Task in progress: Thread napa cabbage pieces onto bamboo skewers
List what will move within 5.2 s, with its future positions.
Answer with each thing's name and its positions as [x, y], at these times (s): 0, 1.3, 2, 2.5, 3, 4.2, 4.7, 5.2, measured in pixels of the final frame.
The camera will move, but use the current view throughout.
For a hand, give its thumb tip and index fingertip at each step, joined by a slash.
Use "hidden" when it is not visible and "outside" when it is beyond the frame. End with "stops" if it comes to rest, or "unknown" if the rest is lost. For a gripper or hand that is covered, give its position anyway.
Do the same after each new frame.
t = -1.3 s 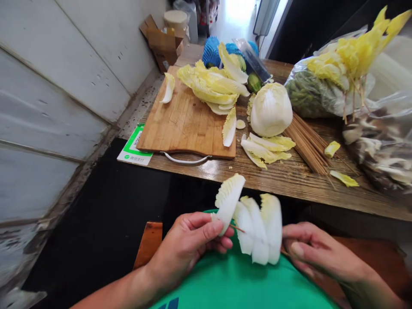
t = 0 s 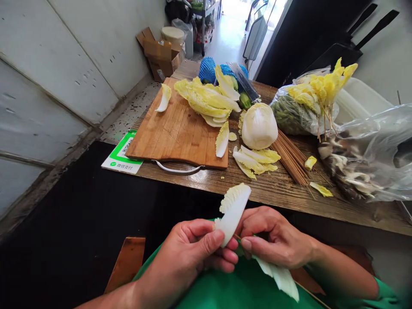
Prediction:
bamboo skewer with cabbage leaves: [277, 275] [274, 281] [248, 239] [250, 238] [259, 246] [226, 169] outside [329, 82]
broad white cabbage leaf: [232, 211] [234, 218] [219, 194] [218, 201] [227, 218] [200, 149] outside hidden
left hand: [230, 235]/[237, 246] [233, 244]/[237, 256] [209, 234]/[217, 231] [212, 230]/[215, 246] [223, 239]/[229, 258] [186, 163]/[201, 145] [206, 139]/[202, 126] [190, 138]/[189, 131]
right hand: [242, 245]/[247, 266] [237, 249]/[242, 272] [269, 227]/[251, 215] [272, 281]/[269, 298] [286, 296]/[269, 294] [233, 222]/[228, 217] outside [347, 94]/[354, 91]

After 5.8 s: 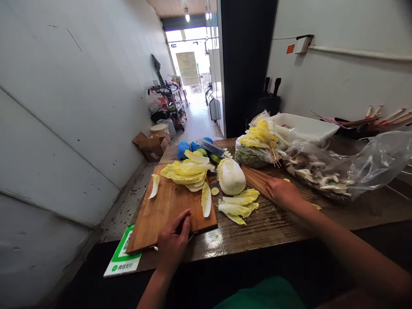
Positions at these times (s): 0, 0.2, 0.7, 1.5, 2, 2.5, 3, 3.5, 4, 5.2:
thin bamboo skewer: hidden hidden hidden [245, 232] [233, 242] [223, 260] [221, 256] [218, 253] [220, 252] [235, 242]
pale cabbage leaf with yellow tip: [206, 200] [206, 200] [206, 198] [177, 202] [164, 207] [193, 214] [203, 214] [204, 212] [204, 213] [187, 215]
left hand: [190, 220]/[189, 211] [197, 223]/[197, 213] [210, 216]/[212, 212] [177, 227]/[173, 226] [153, 226]/[150, 222] [185, 233]/[185, 229] [195, 231]/[192, 231] [198, 234]/[198, 230] [198, 235]/[198, 230] [196, 227]/[202, 210]
right hand: [268, 188]/[269, 190] [268, 185]/[270, 188] [278, 183]/[281, 189] [254, 241]/[243, 234] [246, 253]/[236, 246] [233, 270]/[220, 262] [228, 271]/[213, 249] [230, 265]/[214, 251] [231, 265]/[216, 250] [236, 249]/[226, 232]

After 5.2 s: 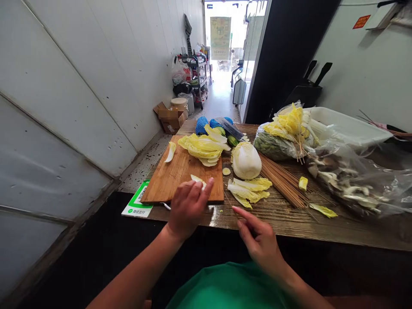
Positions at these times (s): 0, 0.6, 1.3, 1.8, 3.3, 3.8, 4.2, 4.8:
thin bamboo skewer: [239, 218] [250, 239] [257, 228] [257, 223] [240, 175] stops
pale cabbage leaf with yellow tip: [198, 182] [208, 190] [220, 230] [227, 221] [214, 173] stops
left hand: [205, 195]/[213, 181] [209, 203]/[205, 194] [231, 236]/[228, 240] [231, 228]/[230, 220] [219, 166]/[218, 167] [218, 166]/[218, 167] [219, 166]/[219, 169] [222, 167]/[220, 173]
right hand: [239, 223]/[232, 207] [238, 220]/[232, 210] [255, 231]/[248, 222] [235, 212]/[237, 222] [247, 180]/[234, 170] stops

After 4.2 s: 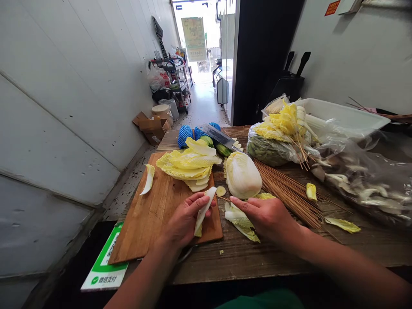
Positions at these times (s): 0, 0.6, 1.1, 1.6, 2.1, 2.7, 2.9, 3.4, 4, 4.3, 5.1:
thin bamboo skewer: [238, 204] [238, 205] [236, 205] [235, 206] [236, 208] [256, 188] [273, 176] stops
pale cabbage leaf with yellow tip: [204, 211] [205, 213] [205, 213] [206, 214] [215, 219] [240, 197] [257, 194] [255, 186] [251, 184] stops
thin ragged cabbage leaf: hidden hidden hidden hidden hidden hidden hidden hidden [239, 205] [239, 198] [196, 212]
left hand: [211, 198]/[211, 200] [215, 200]/[214, 206] [216, 200]/[216, 205] [217, 202]/[218, 207] [226, 206]/[228, 213] [224, 197]/[229, 190] [238, 213]/[245, 213] [238, 213]/[241, 208] [241, 207]/[244, 204] [239, 200]/[242, 200] [206, 182]/[207, 182]
right hand: [249, 208]/[231, 199] [248, 212]/[230, 202] [246, 213]/[229, 203] [243, 211]/[226, 202] [231, 207]/[233, 212] [258, 194]/[254, 197] [279, 183]/[273, 188] [278, 181]/[273, 187] [274, 180]/[268, 185] stops

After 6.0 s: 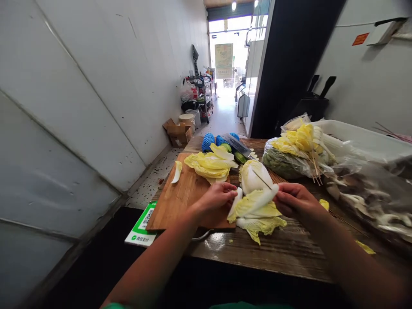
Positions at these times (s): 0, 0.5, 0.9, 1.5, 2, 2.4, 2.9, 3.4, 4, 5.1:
thin bamboo skewer: [273, 191] [260, 191] [260, 194] [259, 198] [258, 194] [258, 195] [259, 194] [260, 194] [267, 181] [282, 169]
pale cabbage leaf with yellow tip: [256, 200] [245, 199] [244, 198] [244, 201] [245, 200] [245, 200] [246, 199] [245, 198] [252, 183] [270, 170]
narrow curved cabbage leaf: [177, 172] [178, 172] [211, 202] [225, 192] [227, 192] [233, 197] [236, 197] [228, 190] [223, 184] [228, 190]
thin ragged cabbage leaf: [235, 204] [238, 214] [238, 214] [238, 214] [238, 214] [238, 214] [238, 214] [238, 214] [238, 214] [259, 208]
left hand: [240, 194]/[241, 193] [178, 178]/[177, 182] [207, 191]/[207, 183] [220, 183]/[221, 170] [237, 183]/[238, 180] [243, 186]/[245, 184] [245, 184]/[247, 188] [239, 181]/[240, 184] [225, 183]/[227, 178] [261, 204]/[263, 205]
right hand: [274, 194]/[272, 202] [263, 193]/[260, 200] [260, 194]/[256, 202] [256, 197]/[257, 207] [258, 195]/[257, 205] [258, 193]/[255, 202] [259, 193]/[256, 202] [259, 192]/[256, 201] [269, 182]/[265, 188] [286, 172]/[279, 177]

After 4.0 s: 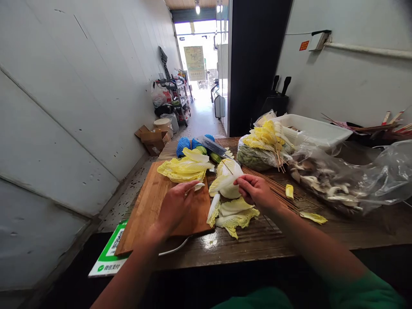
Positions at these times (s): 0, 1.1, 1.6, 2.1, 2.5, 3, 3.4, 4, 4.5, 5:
thin bamboo skewer: [236, 179] [247, 167] [241, 178] [232, 196] [229, 195] [231, 195] [230, 202] [224, 202] [233, 192] [229, 193]
pale cabbage leaf with yellow tip: [223, 184] [237, 168] [229, 182] [217, 208] [216, 204] [220, 205] [218, 218] [219, 221] [226, 213] [223, 210]
narrow curved cabbage leaf: [193, 190] [197, 196] [197, 196] [197, 196] [197, 196] [197, 196] [197, 196] [197, 196] [206, 206] [201, 206]
thin ragged cabbage leaf: [213, 210] [229, 207] [215, 192] [187, 201] [196, 207] [198, 220] [204, 223] [212, 217] [218, 210] [213, 210]
left hand: [199, 188]/[201, 182] [234, 202]/[237, 202] [197, 175]/[198, 173] [201, 180]/[202, 177] [212, 184]/[211, 182] [222, 196]/[221, 191] [226, 197]/[225, 202] [206, 185]/[207, 168] [218, 195]/[219, 186] [207, 201]/[208, 200]
right hand: [237, 181]/[235, 186] [250, 168]/[246, 174] [243, 179]/[240, 185] [229, 197]/[228, 205] [228, 196]/[227, 202] [228, 193]/[236, 208] [226, 202]/[231, 214] [225, 204]/[227, 205] [227, 197]/[229, 202] [228, 192]/[222, 199]

